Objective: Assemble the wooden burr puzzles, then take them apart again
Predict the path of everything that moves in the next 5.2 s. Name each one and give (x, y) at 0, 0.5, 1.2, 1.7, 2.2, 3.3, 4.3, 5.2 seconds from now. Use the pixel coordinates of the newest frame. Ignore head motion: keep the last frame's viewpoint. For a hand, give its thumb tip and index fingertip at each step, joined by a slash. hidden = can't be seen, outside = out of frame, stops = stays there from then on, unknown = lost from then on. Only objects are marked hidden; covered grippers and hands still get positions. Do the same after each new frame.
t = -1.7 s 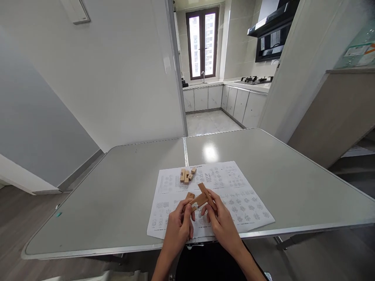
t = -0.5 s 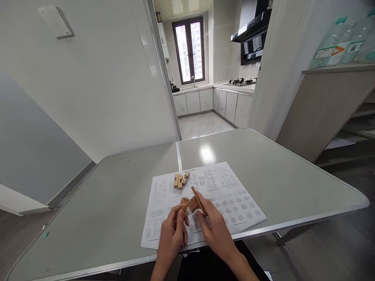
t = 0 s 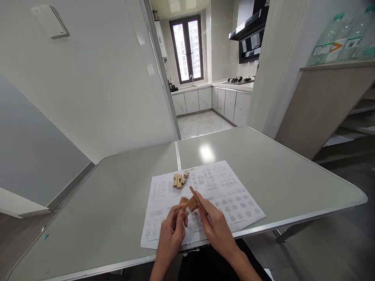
narrow brown wooden puzzle bar: (196, 198) (194, 197) (187, 203) (189, 205) (189, 204) (175, 199) (175, 199) (178, 206)
brown slotted wooden puzzle slat: (191, 204) (191, 205) (191, 203) (192, 204) (192, 204) (177, 196) (175, 196) (178, 201)
brown notched wooden puzzle slat: (183, 201) (183, 201) (183, 201) (183, 201) (183, 201) (186, 218) (186, 222) (194, 204)
left hand: (185, 210)/(187, 207) (185, 210)/(188, 208) (187, 210)/(189, 209) (189, 211)/(191, 216) (188, 211)/(190, 214) (174, 205)/(176, 204) (173, 206)/(175, 205) (184, 212)/(182, 205)
right hand: (201, 209)/(194, 189) (201, 212)/(193, 190) (198, 217)/(185, 197) (194, 214)/(184, 199) (195, 215)/(185, 198) (184, 232)/(180, 203) (187, 235)/(184, 213) (194, 218)/(195, 194)

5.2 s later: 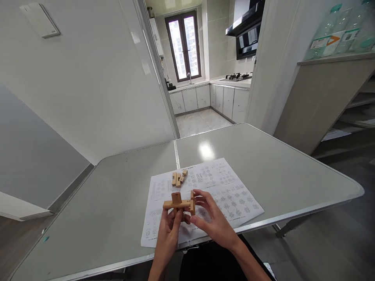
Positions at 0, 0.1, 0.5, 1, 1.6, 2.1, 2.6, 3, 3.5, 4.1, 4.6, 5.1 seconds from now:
narrow brown wooden puzzle bar: (176, 205) (176, 205) (177, 205) (179, 207) (180, 207) (178, 208) (177, 210) (175, 211) (177, 212) (185, 212) (184, 211) (191, 198)
brown slotted wooden puzzle slat: (176, 200) (177, 201) (177, 200) (178, 203) (180, 203) (178, 204) (177, 206) (177, 207) (181, 209) (187, 207) (186, 208) (192, 198)
brown notched wooden puzzle slat: (193, 203) (193, 203) (194, 202) (193, 205) (195, 206) (193, 210) (191, 213) (191, 215) (190, 221) (192, 217) (192, 216) (197, 203)
left hand: (182, 210)/(181, 203) (181, 210)/(181, 204) (183, 211)/(183, 204) (188, 213)/(194, 215) (188, 214)/(190, 223) (177, 211)/(182, 217) unknown
right hand: (193, 216)/(193, 192) (192, 217)/(193, 191) (193, 214)/(192, 191) (191, 219)/(192, 190) (192, 221)/(193, 193) (191, 226)/(191, 195) (190, 229)/(189, 197) (189, 234)/(188, 200) (189, 240)/(187, 202) (190, 229)/(189, 200) (189, 229)/(187, 201) (195, 209)/(195, 192)

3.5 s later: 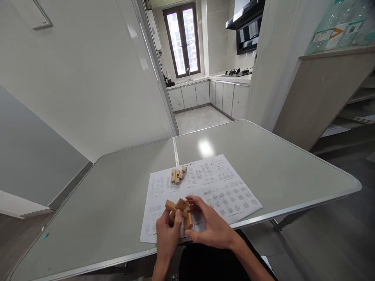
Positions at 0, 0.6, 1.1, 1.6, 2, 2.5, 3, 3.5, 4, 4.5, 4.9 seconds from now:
narrow brown wooden puzzle bar: (176, 208) (183, 209) (183, 208) (189, 195) (191, 201) (190, 205) (196, 198) (231, 162) (229, 158) stops
brown slotted wooden puzzle slat: (180, 206) (186, 204) (184, 205) (190, 195) (193, 197) (193, 199) (198, 195) (232, 160) (229, 156) stops
brown notched wooden puzzle slat: (188, 217) (190, 213) (190, 212) (195, 199) (194, 204) (193, 208) (198, 201) (231, 163) (230, 159) (232, 156) (229, 158)
left hand: (180, 209)/(181, 212) (178, 206)/(184, 202) (181, 209)/(193, 210) (186, 208)/(191, 215) (190, 212)/(190, 224) (189, 212)/(189, 225) (189, 210)/(194, 213) (190, 211)/(193, 215) (192, 210)/(194, 217) (193, 211)/(195, 218) (190, 204)/(192, 208)
right hand: (188, 236)/(185, 199) (188, 225)/(187, 196) (188, 225)/(186, 197) (193, 206)/(193, 188) (191, 213)/(190, 192) (190, 219)/(189, 200) (195, 207)/(195, 189) (224, 166)/(231, 157) (223, 161)/(230, 153) (225, 157)/(228, 154) (235, 162)/(240, 155)

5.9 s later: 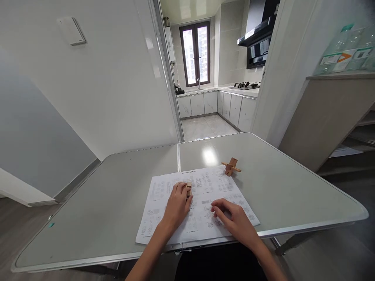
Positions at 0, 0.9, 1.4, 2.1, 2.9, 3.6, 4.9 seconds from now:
pale notched wooden puzzle block: hidden (197, 214) (193, 214) (191, 213) (191, 212) (187, 210) (192, 206)
pale notched wooden puzzle block: (185, 191) (202, 214) stops
pale notched wooden puzzle block: (189, 190) (208, 211) (210, 209) (211, 210) (206, 208) stops
left hand: (191, 196)/(194, 192) (203, 226)/(203, 202) (201, 224)/(193, 198) (200, 224)/(192, 200) (200, 221)/(193, 199) (193, 213)/(194, 197) (189, 208)/(193, 203)
right hand: (214, 207)/(212, 209) (215, 220)/(208, 198) (212, 217)/(213, 195) (212, 217)/(211, 200) (205, 215)/(208, 196) stops

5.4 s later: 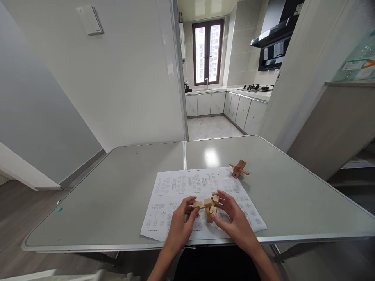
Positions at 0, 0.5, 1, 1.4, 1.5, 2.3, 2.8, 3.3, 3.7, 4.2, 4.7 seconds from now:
pale notched wooden puzzle block: (202, 205) (203, 206) (203, 211) (205, 211) (205, 212) (206, 213) (206, 213) (207, 215) (212, 211) stops
pale notched wooden puzzle block: (214, 205) (215, 206) (211, 213) (211, 214) (211, 214) (212, 216) (211, 217) (211, 219) (213, 212) (209, 213) (209, 213)
left hand: (198, 207)/(198, 199) (200, 209)/(200, 204) (203, 214)/(203, 209) (204, 217)/(205, 211) (205, 216)/(205, 210) (205, 216)/(205, 211) (204, 217)/(205, 212) (205, 217)/(206, 213) (204, 211)/(207, 205) stops
right hand: (212, 213)/(216, 193) (213, 216)/(214, 192) (211, 223)/(209, 200) (212, 223)/(206, 199) (212, 224)/(206, 198) (213, 225)/(205, 199) (211, 227)/(205, 201) (211, 227)/(204, 202) (211, 221)/(209, 199) (211, 222)/(207, 202) (212, 221)/(207, 203)

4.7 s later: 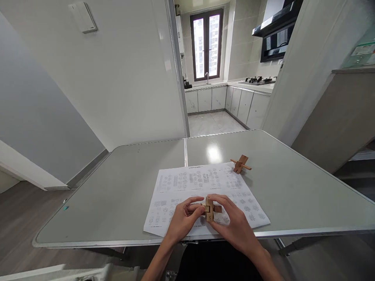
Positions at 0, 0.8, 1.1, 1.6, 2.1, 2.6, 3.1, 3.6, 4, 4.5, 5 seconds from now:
pale notched wooden puzzle block: (213, 208) (211, 208) (212, 208) (196, 205) (196, 198) (195, 197) stops
pale notched wooden puzzle block: (209, 209) (209, 209) (209, 209) (209, 209) (209, 209) (211, 204) (185, 210) (174, 216) (180, 228) (185, 230) (173, 210)
pale notched wooden puzzle block: (210, 209) (206, 208) (206, 205) (224, 196) (222, 197) (221, 197) (207, 209) (196, 211) (184, 219) (183, 219) (175, 211)
left hand: (205, 207)/(206, 200) (202, 206)/(204, 197) (201, 204)/(204, 198) (190, 195)/(194, 197) (196, 186)/(196, 187) (217, 222)/(216, 197) (178, 213)/(192, 201) (187, 227)/(175, 200) (192, 232)/(176, 214) (198, 232)/(179, 213) (182, 215)/(169, 201)
right hand: (213, 216)/(208, 199) (208, 219)/(204, 200) (206, 217)/(210, 194) (219, 202)/(227, 188) (219, 203)/(225, 188) (219, 203)/(225, 188) (208, 223)/(208, 195) (191, 224)/(199, 197) (181, 234)/(190, 206) (179, 232)/(189, 206) (198, 201)/(200, 193)

